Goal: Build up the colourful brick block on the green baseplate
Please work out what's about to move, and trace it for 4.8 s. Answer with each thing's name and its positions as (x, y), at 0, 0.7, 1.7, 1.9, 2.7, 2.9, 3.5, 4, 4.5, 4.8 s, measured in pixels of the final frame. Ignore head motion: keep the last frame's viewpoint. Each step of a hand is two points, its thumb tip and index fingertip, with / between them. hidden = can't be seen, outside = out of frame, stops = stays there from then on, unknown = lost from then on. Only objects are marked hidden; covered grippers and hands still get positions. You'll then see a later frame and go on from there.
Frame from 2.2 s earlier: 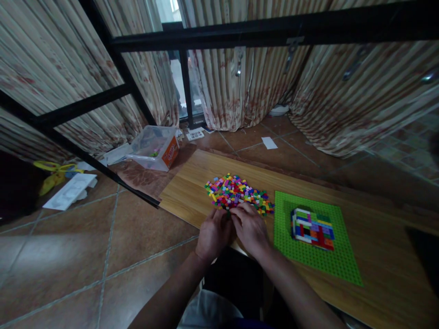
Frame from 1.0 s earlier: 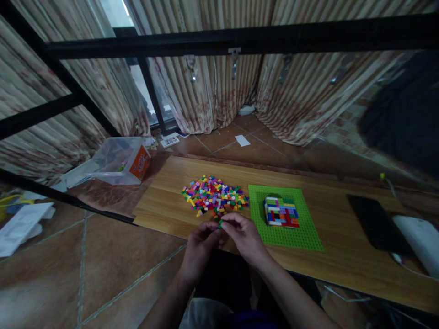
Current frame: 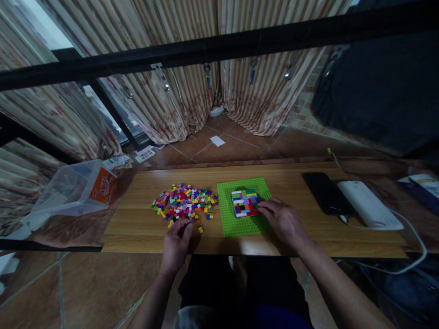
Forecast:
small grey-green brick: hidden hidden hidden hidden (209, 250) (210, 251) (264, 206) (258, 203) (260, 202) hidden
left hand: (192, 225)/(192, 224) (192, 226)/(193, 223) (192, 226)/(194, 221) (194, 230)/(194, 224) (209, 255)/(209, 257) (212, 257)/(213, 259) (189, 232)/(188, 230) stops
right hand: (261, 207)/(256, 208) (258, 203)/(259, 200) (255, 201)/(258, 195) (260, 207)/(259, 201) (210, 251)/(209, 253) (211, 253)/(211, 255) (265, 207)/(264, 206) (258, 207)/(259, 204) stops

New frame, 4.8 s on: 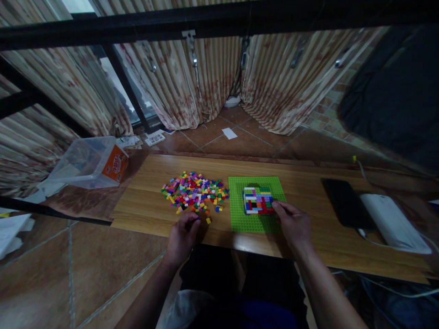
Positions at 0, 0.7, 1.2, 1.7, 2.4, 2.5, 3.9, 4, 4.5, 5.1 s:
small indigo brick: (198, 220) (223, 232) (246, 243) (261, 232) (269, 208) (269, 207) hidden hidden hidden hidden
small yellow brick: hidden (218, 209) (218, 209) (218, 209) (218, 209) (218, 209) hidden hidden (251, 231) (258, 237)
small blue brick: hidden (221, 209) (221, 209) (221, 209) (221, 209) (221, 209) (221, 209) (221, 210) (232, 220) (250, 237)
left hand: (200, 221)/(199, 220) (202, 224)/(200, 222) (247, 247)/(250, 246) (250, 243)/(251, 242) (208, 224)/(208, 220) (208, 224)/(210, 220) (220, 211)/(223, 207) (224, 214)/(226, 210) (254, 240)/(248, 235) (257, 243)/(255, 244)
right hand: (274, 203)/(272, 203) (288, 206)/(282, 206) (249, 248)/(245, 242) (267, 236)/(261, 233) (271, 210)/(268, 209) (271, 210)/(270, 208) (278, 204)/(277, 204) (285, 207)/(283, 207) (255, 237)/(249, 229) (258, 240)/(254, 243)

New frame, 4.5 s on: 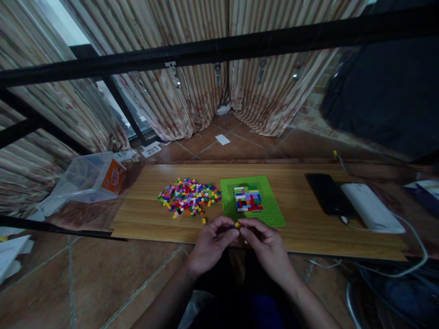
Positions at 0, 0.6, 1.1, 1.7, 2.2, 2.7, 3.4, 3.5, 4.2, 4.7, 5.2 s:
small yellow brick: (237, 225) (243, 229) (244, 225) (247, 236) (267, 206) (260, 204) stops
small white brick: hidden hidden (240, 231) hidden hidden hidden hidden hidden (236, 230) (237, 234) (245, 222)
small blue brick: (222, 218) (237, 230) hidden hidden hidden hidden hidden hidden hidden hidden hidden
left hand: (240, 232)/(237, 230) (243, 235)/(243, 236) (235, 233)/(236, 230) (244, 237)/(241, 243) (233, 235)/(227, 240) (229, 235)/(225, 240) (230, 235)/(226, 240) (230, 235)/(225, 240) (237, 231)/(237, 235) (238, 234)/(236, 245) (246, 232)/(244, 242)
right hand: (242, 230)/(238, 224) (243, 232)/(242, 236) (245, 229)/(243, 222) (247, 238)/(244, 236) (269, 208)/(268, 207) (262, 206)/(261, 204) (258, 204)/(259, 202) (256, 204)/(258, 201) (243, 236)/(239, 228) (240, 240)/(235, 235) (249, 239)/(242, 234)

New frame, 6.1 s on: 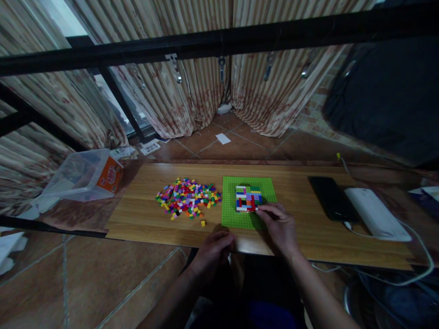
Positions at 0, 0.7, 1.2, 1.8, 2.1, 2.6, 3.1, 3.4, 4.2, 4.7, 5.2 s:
small blue brick: hidden hidden (231, 239) (239, 243) (257, 224) (257, 207) (262, 208) hidden hidden hidden hidden
left hand: (236, 235)/(235, 243) (236, 237)/(235, 241) (223, 223)/(235, 229) (228, 225)/(242, 232) (237, 226)/(242, 225) (259, 228)/(253, 207) (257, 231)/(259, 208) (251, 230)/(258, 207) (251, 233)/(254, 208) (198, 237)/(198, 219) (203, 229)/(202, 218)
right hand: (258, 211)/(257, 209) (260, 213)/(254, 210) (255, 228)/(246, 220) (240, 246)/(235, 247) (258, 226)/(255, 225) (262, 210)/(256, 209) (261, 210)/(259, 206) (265, 208)/(262, 204) (268, 201)/(262, 205) (241, 205)/(253, 189) (257, 198)/(258, 185)

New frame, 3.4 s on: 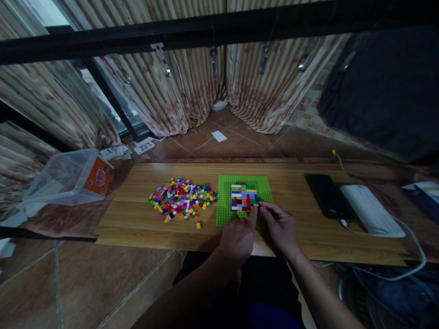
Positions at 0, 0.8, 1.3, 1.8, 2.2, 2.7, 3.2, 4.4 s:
green baseplate with colourful brick block: (246, 201) (246, 201) (246, 202) (247, 201) (253, 206) (257, 211) (235, 212) (243, 213)
left hand: (247, 231)/(254, 207) (247, 234)/(250, 209) (193, 240)/(193, 222) (198, 232)/(197, 220) (194, 225)/(196, 217) stops
right hand: (262, 208)/(258, 204) (264, 201)/(259, 204) (237, 205)/(249, 188) (253, 198)/(254, 184) (258, 200)/(255, 186) (263, 205)/(255, 190) (239, 205)/(228, 193) (250, 205)/(239, 195)

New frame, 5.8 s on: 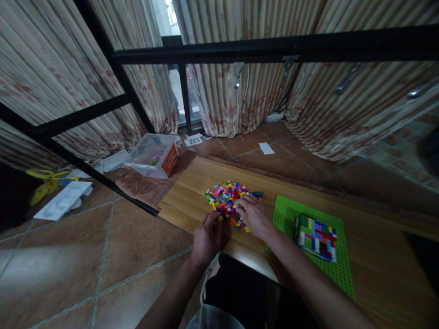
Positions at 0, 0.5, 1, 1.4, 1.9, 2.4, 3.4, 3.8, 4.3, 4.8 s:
small purple brick: hidden hidden hidden (332, 267) (339, 241) (327, 235) hidden hidden hidden hidden
left hand: (219, 223)/(223, 216) (254, 231)/(253, 236) (285, 268)/(287, 276) (307, 269)/(303, 278) (269, 246)/(265, 250) (265, 245)/(263, 249) (272, 249)/(269, 252) (274, 249)/(273, 248) (234, 228)/(237, 229) (232, 229)/(235, 227)
right hand: (237, 209)/(234, 210) (255, 234)/(246, 229) (291, 277)/(279, 261) (339, 278)/(327, 261) (350, 244)/(335, 239) (336, 237)/(328, 235) (350, 247)/(341, 240) (308, 267)/(297, 258) (265, 229)/(258, 226) (241, 204)/(236, 202)

